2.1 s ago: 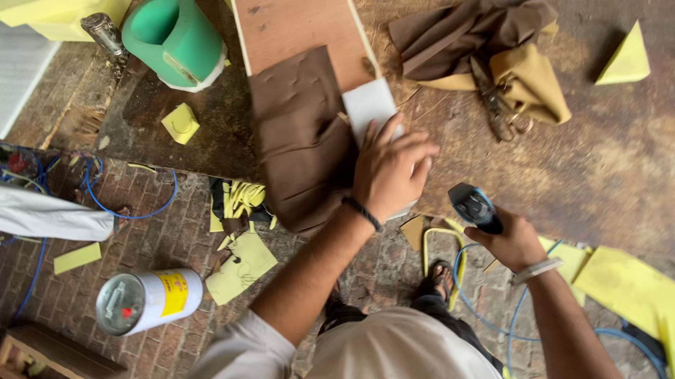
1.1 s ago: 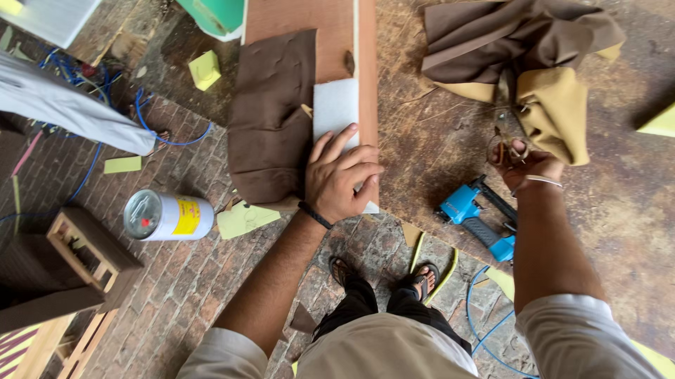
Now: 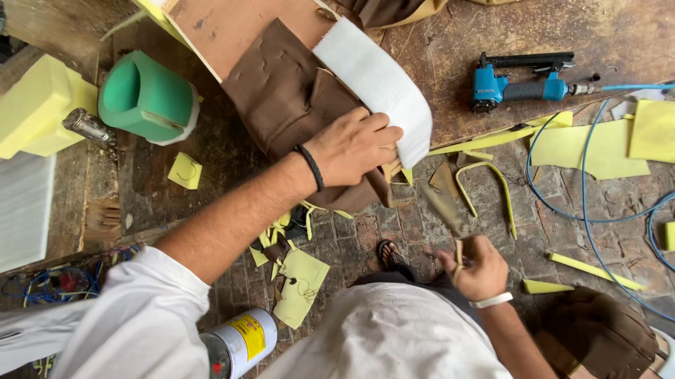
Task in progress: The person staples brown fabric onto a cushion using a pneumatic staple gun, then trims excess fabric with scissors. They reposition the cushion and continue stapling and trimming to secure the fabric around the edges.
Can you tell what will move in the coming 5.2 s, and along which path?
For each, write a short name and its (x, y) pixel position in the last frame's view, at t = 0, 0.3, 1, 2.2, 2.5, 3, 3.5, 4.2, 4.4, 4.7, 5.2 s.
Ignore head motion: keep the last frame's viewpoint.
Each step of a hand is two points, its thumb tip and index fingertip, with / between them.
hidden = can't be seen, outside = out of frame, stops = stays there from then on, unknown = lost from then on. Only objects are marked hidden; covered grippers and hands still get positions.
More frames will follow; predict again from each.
large brass-handled scissors: (458, 230) (425, 220) (385, 220) (366, 219) (372, 228) (380, 238) (371, 228) (374, 227) (373, 225) (375, 221) (375, 229)
brown and tan fabric offcut strip: hidden hidden hidden hidden (403, 192) (418, 195) (404, 177) (397, 181) (396, 181) (397, 188) (390, 197)
left hand: (369, 155)/(375, 156) (372, 156)/(374, 154) (381, 177)/(384, 163) (384, 185)/(402, 180) (389, 196)/(396, 193) (402, 207)/(414, 197) (391, 187)/(415, 158) (376, 156)/(396, 166) (392, 155)/(419, 147) (407, 151)/(432, 135) (420, 146)/(440, 132)
right hand: (437, 252)/(464, 249) (405, 234)/(426, 230) (376, 221)/(398, 223) (380, 214)/(398, 226) (384, 223)/(404, 234) (399, 241)/(419, 251) (394, 248)/(419, 253) (397, 252)/(428, 251) (395, 248)/(427, 248) (406, 232)/(434, 235) (407, 230)/(439, 238)

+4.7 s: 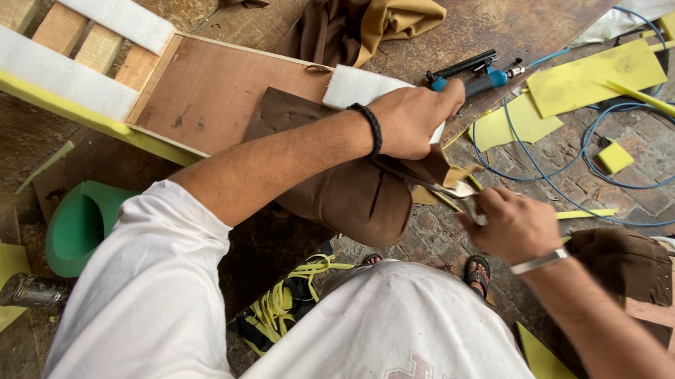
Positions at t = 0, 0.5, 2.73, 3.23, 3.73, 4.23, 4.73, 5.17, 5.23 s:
large brass-handled scissors: (454, 194) (469, 196) (309, 128) (334, 128) (487, 208) (543, 207) (494, 195) (493, 140) (496, 125)
brown and tan fabric offcut strip: (435, 168) (436, 183) hidden hidden (339, 178) (449, 239) stops
right hand: (453, 216)/(481, 206) (457, 210)/(491, 203) (366, 165)/(394, 147) (385, 170)/(414, 162) (482, 253)/(500, 249) (531, 247)/(544, 254) (492, 236)/(503, 240) (491, 187)/(501, 198) (491, 169)/(499, 181)

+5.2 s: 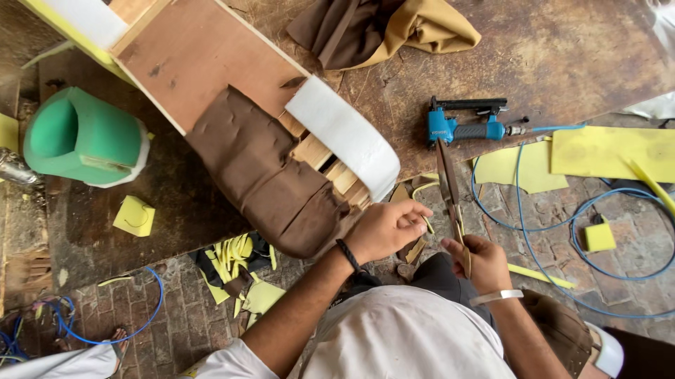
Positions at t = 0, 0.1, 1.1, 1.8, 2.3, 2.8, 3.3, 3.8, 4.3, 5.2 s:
blue pneumatic staple gun: (466, 122) (466, 122) (449, 124) (393, 226) (390, 220) (395, 225) (391, 220) (390, 221) (395, 218) (393, 223)
large brass-handled scissors: (455, 211) (465, 196) (511, 55) stops
left hand: (423, 229)/(426, 216) (432, 223)/(434, 211) (409, 193)/(406, 189) (293, 145)/(265, 125) (296, 144)/(269, 122) (298, 144)/(271, 122) (296, 143)/(270, 121) (297, 142)/(272, 119) (298, 139)/(274, 115) (301, 134)/(275, 116)
right hand: (447, 243)/(453, 256) (456, 226)/(461, 239) (450, 150)/(443, 123) (410, 234)/(382, 203) (411, 229)/(384, 197) (409, 235)/(392, 202) (385, 233)/(390, 223) (390, 232)/(393, 223) (389, 233)/(393, 226) (393, 237)/(394, 228)

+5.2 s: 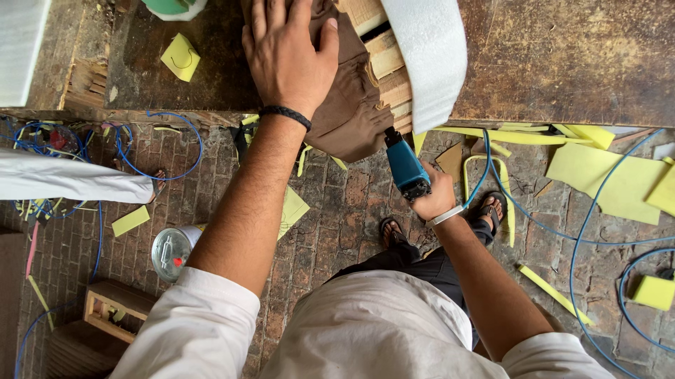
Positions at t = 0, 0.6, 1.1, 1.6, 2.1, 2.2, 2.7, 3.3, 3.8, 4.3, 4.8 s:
blue pneumatic staple gun: (407, 168) (409, 176) (407, 173) (413, 182) (421, 69) (401, 55) outside outside outside outside outside
left hand: (328, 18)/outside (333, 19)/outside (331, 20)/outside (296, 29)/outside (302, 34)/(299, 6) (300, 34)/(295, 5) (295, 30)/outside (297, 29)/outside (298, 33)/outside (297, 38)/(292, 3) (300, 38)/(295, 8)
right hand: (406, 185)/(412, 176) (409, 197)/(414, 164) (413, 199)/(416, 166) (412, 210)/(424, 172) (402, 106)/(416, 107) (389, 90)/(408, 93) outside outside outside outside outside

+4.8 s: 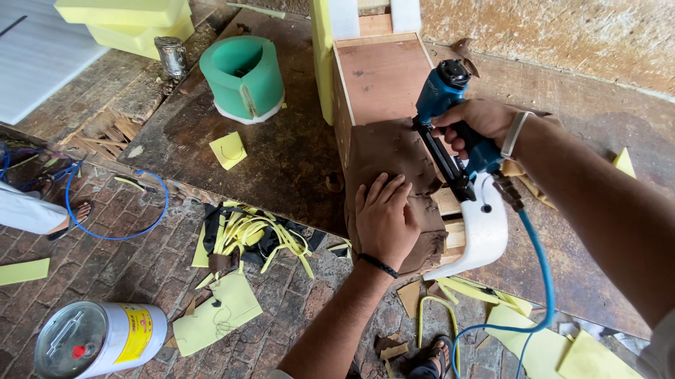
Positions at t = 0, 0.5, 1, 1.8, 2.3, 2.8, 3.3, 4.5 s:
blue pneumatic staple gun: (456, 124) (507, 127) (516, 243) (543, 210) (401, 251) (355, 209) (295, 149) (283, 182)
left hand: (402, 203)/(407, 186) (407, 197)/(402, 176) (399, 160)/(387, 145) (422, 235)/(426, 230) (346, 283)/(342, 222) (308, 212)/(310, 173) (228, 151)/(227, 146) (257, 114)/(259, 116)
right hand: (431, 126)/(437, 136) (489, 127)/(495, 133) (499, 244)/(505, 248) (561, 208)/(522, 202) (408, 267)/(378, 244) (355, 225)/(340, 200) (325, 167)/(310, 156) (306, 184)/(294, 176)

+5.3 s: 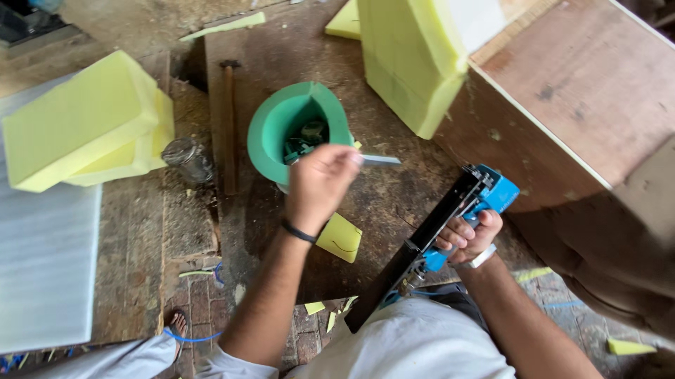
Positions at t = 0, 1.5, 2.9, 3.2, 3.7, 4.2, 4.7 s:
blue pneumatic staple gun: (451, 223) outside outside outside outside outside outside
crumpled brown and tan fabric piece: (618, 33) (618, 33) (618, 33) (618, 33) (618, 33) (634, 49) outside
left hand: (351, 155)/(353, 152) outside/(622, 337) outside outside outside outside outside
right hand: (489, 216)/(463, 212) outside outside outside outside (597, 69)/(576, 77) outside

